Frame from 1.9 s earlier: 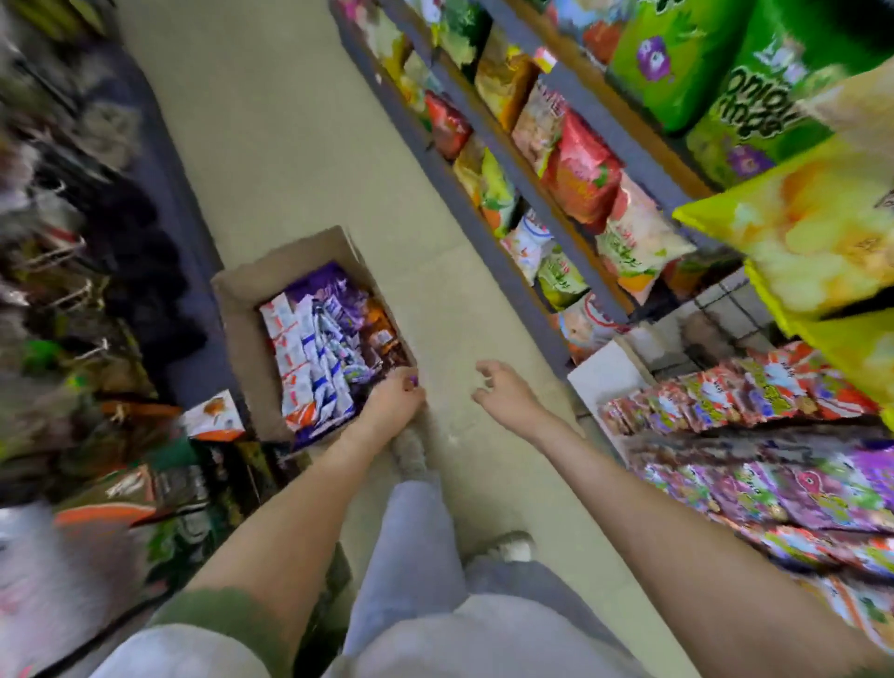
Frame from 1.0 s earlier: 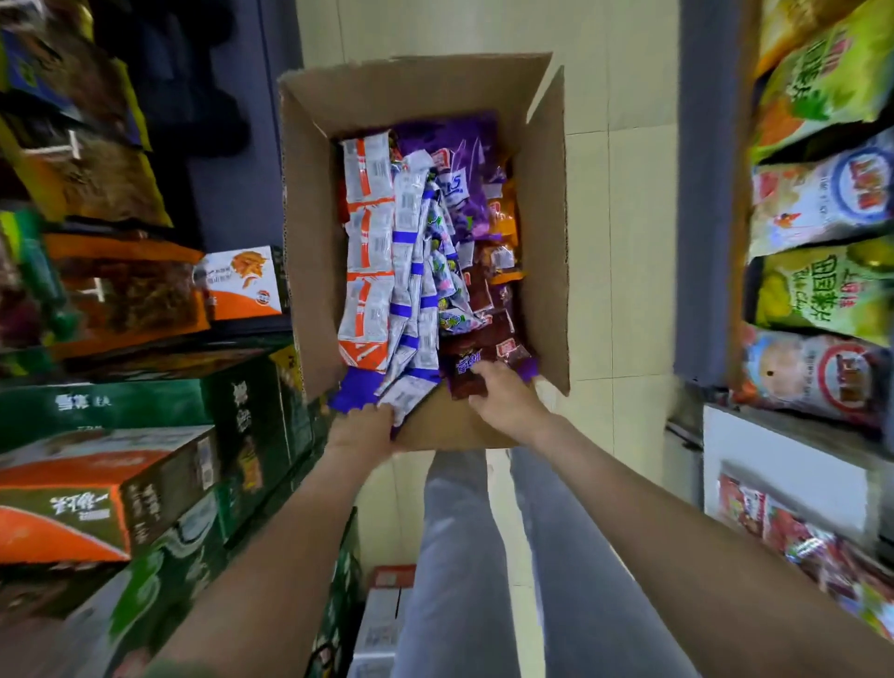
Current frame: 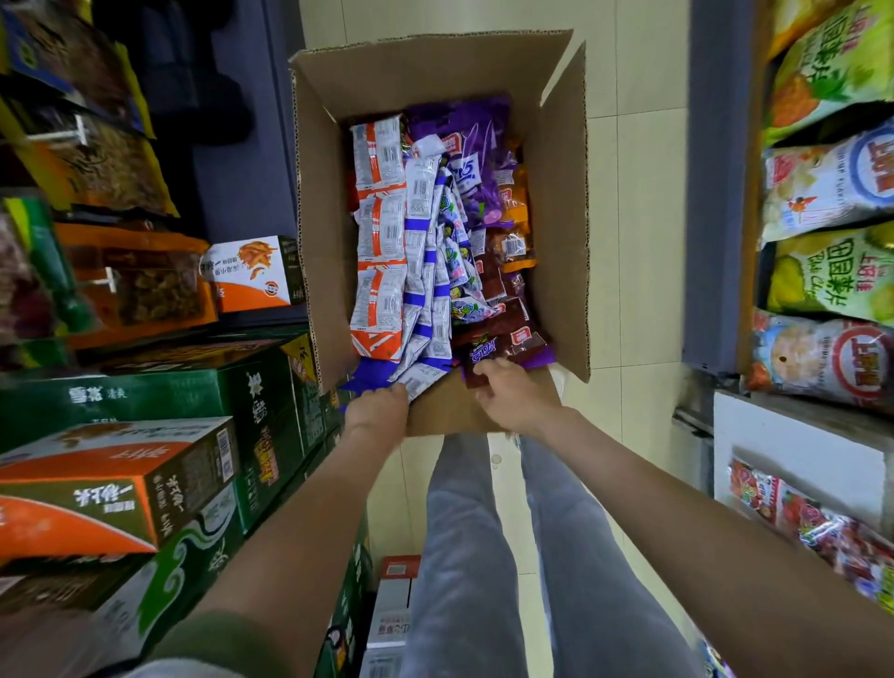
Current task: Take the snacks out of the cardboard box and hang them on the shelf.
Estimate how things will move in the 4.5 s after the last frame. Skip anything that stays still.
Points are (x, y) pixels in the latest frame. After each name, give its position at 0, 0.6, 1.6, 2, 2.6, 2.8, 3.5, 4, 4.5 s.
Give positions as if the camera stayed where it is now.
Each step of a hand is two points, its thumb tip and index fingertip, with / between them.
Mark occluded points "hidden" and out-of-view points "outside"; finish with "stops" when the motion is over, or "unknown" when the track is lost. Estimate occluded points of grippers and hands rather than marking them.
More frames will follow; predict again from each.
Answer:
purple candy packet strip: (418, 273) (423, 216) outside outside outside outside outside outside outside
left hand: (390, 406)/(391, 391) (523, 283)/(513, 265) unknown
right hand: (478, 389)/(473, 368) (508, 314)/(499, 311) outside outside outside outside outside outside outside

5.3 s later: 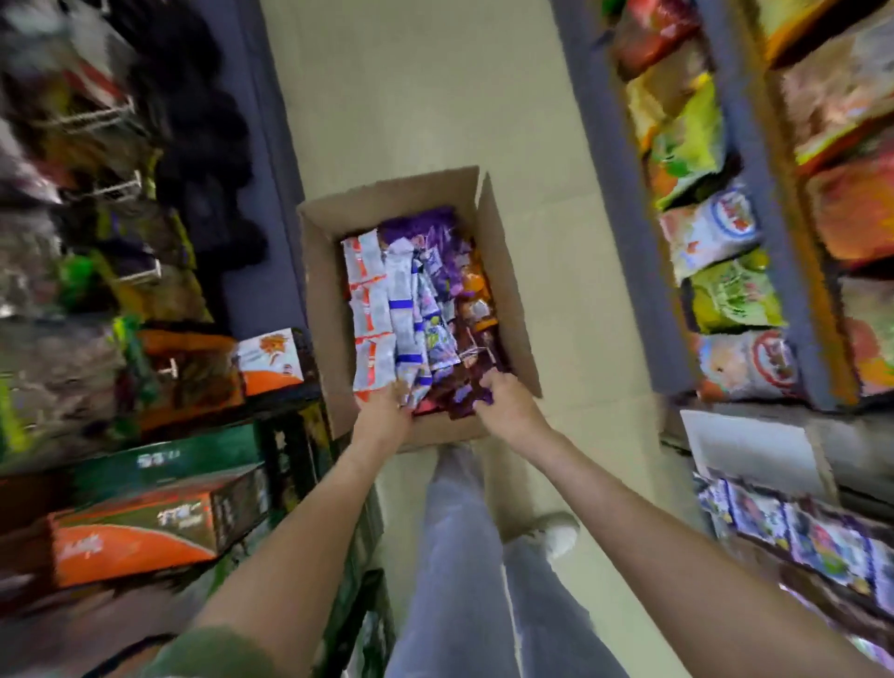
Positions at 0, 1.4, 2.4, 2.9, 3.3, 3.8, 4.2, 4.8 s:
orange candy packet strip: (369, 315) (397, 256) outside outside outside outside outside outside
left hand: (411, 401)/(407, 393) (433, 318)/(461, 267) unknown
right hand: (478, 403)/(480, 391) (473, 270)/(469, 267) outside outside outside outside outside outside

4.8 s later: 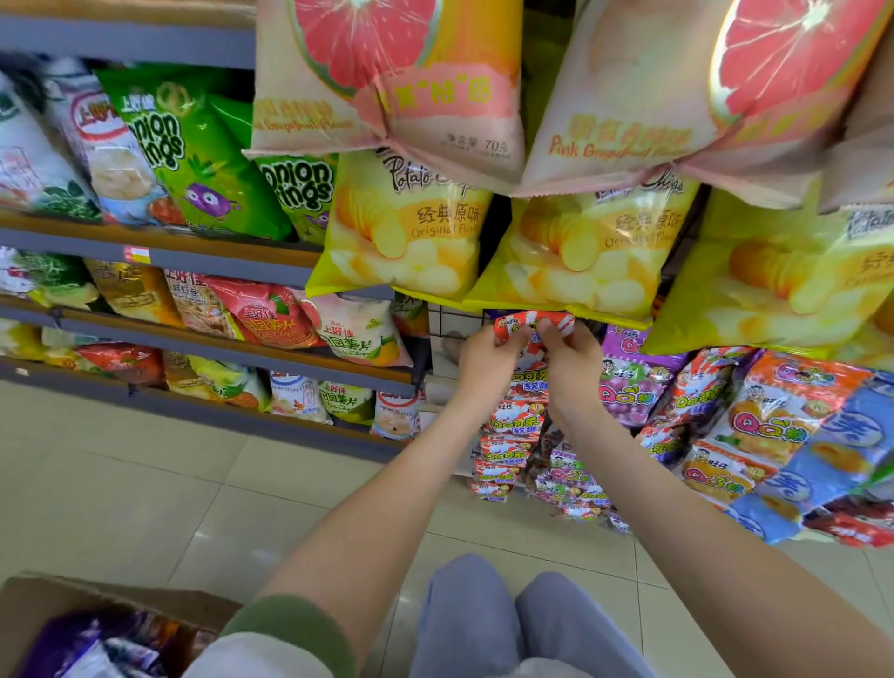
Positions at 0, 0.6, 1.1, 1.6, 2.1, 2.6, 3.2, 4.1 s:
orange candy packet strip: (514, 417) (513, 415) (513, 414) (527, 352) stops
left hand: (529, 324)/(530, 338) (533, 326)/(529, 344) (522, 321)/(511, 343) (483, 414)/(440, 387) (222, 671)/(215, 671) outside outside outside
right hand: (543, 323)/(537, 324) (545, 323)/(556, 343) (539, 317)/(547, 336) (477, 417)/(530, 383) (232, 632)/(239, 565) outside outside outside

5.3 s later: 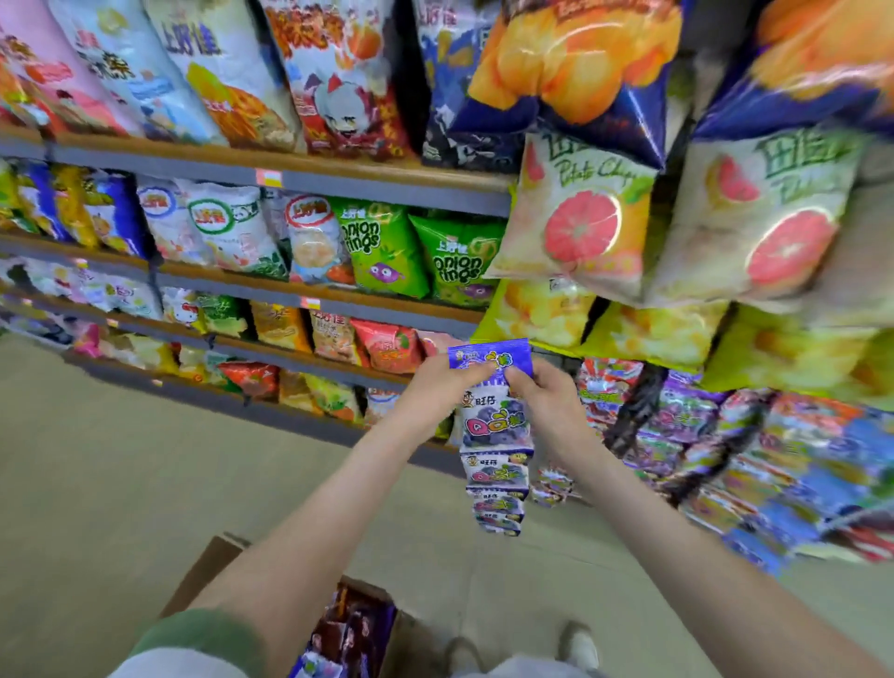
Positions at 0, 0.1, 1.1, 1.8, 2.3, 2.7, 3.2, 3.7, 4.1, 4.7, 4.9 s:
purple candy packet strip: (494, 440) (519, 437) (572, 467) (572, 450) (594, 448) (589, 435) (594, 423) (609, 443) stops
purple candy packet strip: hidden hidden (282, 667) (282, 667) (282, 667) (282, 667) (282, 667) (282, 667) (282, 667) (282, 667) outside
left hand: (491, 368)/(495, 368) (525, 373)/(525, 380) (606, 396)/(608, 394) (602, 367)/(604, 366) (603, 363)/(602, 369) (601, 360)/(596, 377) (596, 366)/(571, 361) (556, 463)/(546, 416) (393, 574)/(359, 554) outside outside
right hand: (503, 367)/(494, 374) (532, 374)/(524, 385) (612, 388)/(613, 389) (611, 372)/(611, 374) (617, 367)/(618, 375) (615, 369)/(617, 378) (610, 374)/(633, 380) (558, 469)/(571, 415) (425, 579)/(403, 521) outside/(325, 660) (346, 667)/(333, 651)

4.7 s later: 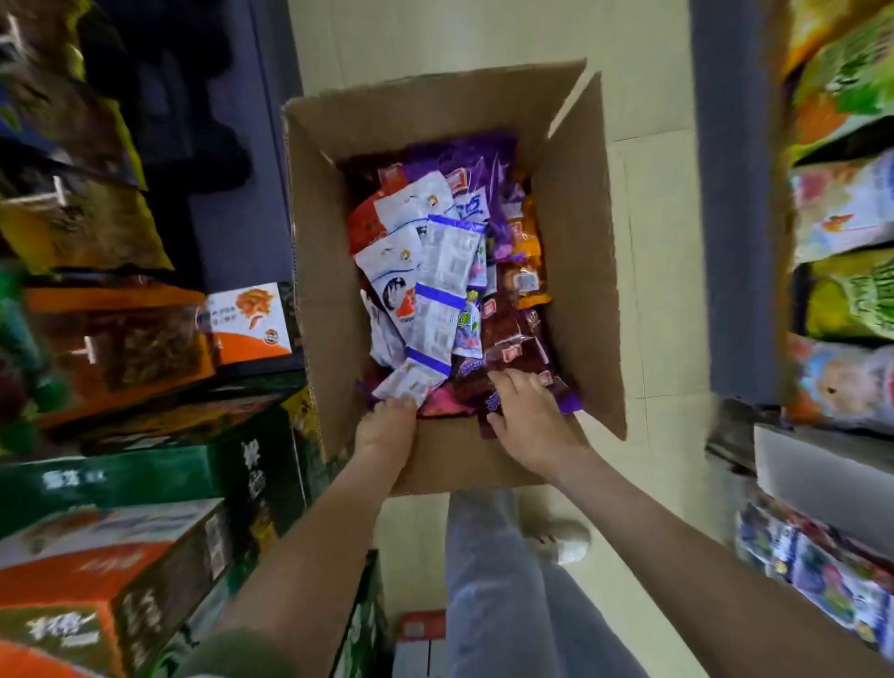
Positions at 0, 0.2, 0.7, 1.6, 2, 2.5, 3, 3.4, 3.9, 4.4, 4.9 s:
purple candy packet strip: (437, 308) (438, 304) (554, 375) hidden hidden outside outside outside outside outside outside
left hand: (402, 413)/(405, 396) (396, 392)/(405, 386) (655, 524)/(644, 504) unknown
right hand: (488, 407)/(490, 361) (502, 406)/(504, 367) (667, 486)/(657, 491) unknown

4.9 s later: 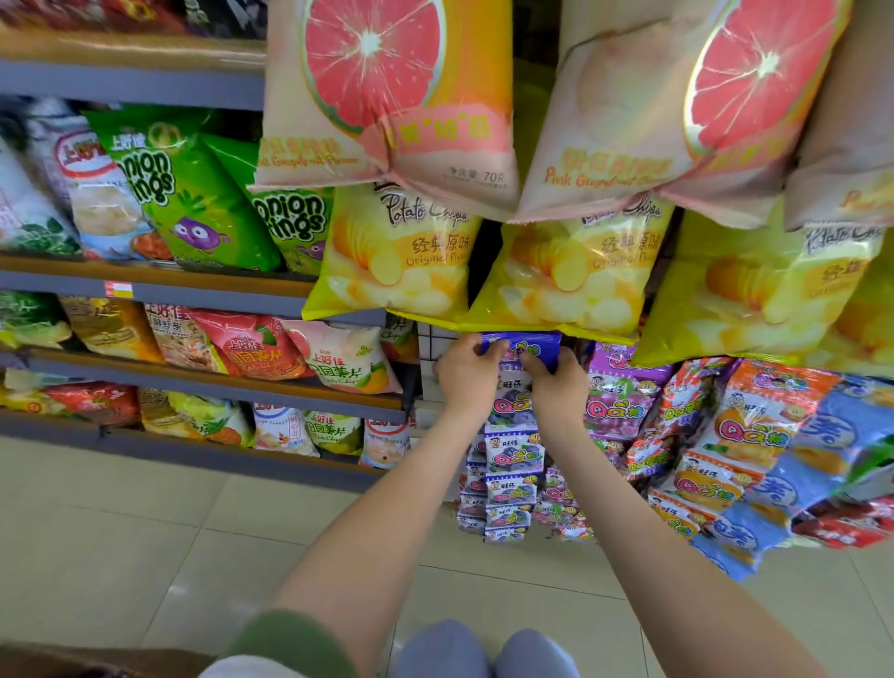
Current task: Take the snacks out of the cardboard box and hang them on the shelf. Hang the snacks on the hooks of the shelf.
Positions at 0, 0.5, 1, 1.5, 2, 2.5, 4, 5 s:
left hand: (504, 336)/(487, 363) (495, 374)/(490, 391) (399, 461)/(391, 452) outside/(141, 666) outside outside outside outside
right hand: (526, 353)/(536, 367) (529, 376)/(550, 363) (435, 471)/(451, 446) (143, 666)/(152, 637) outside outside outside outside

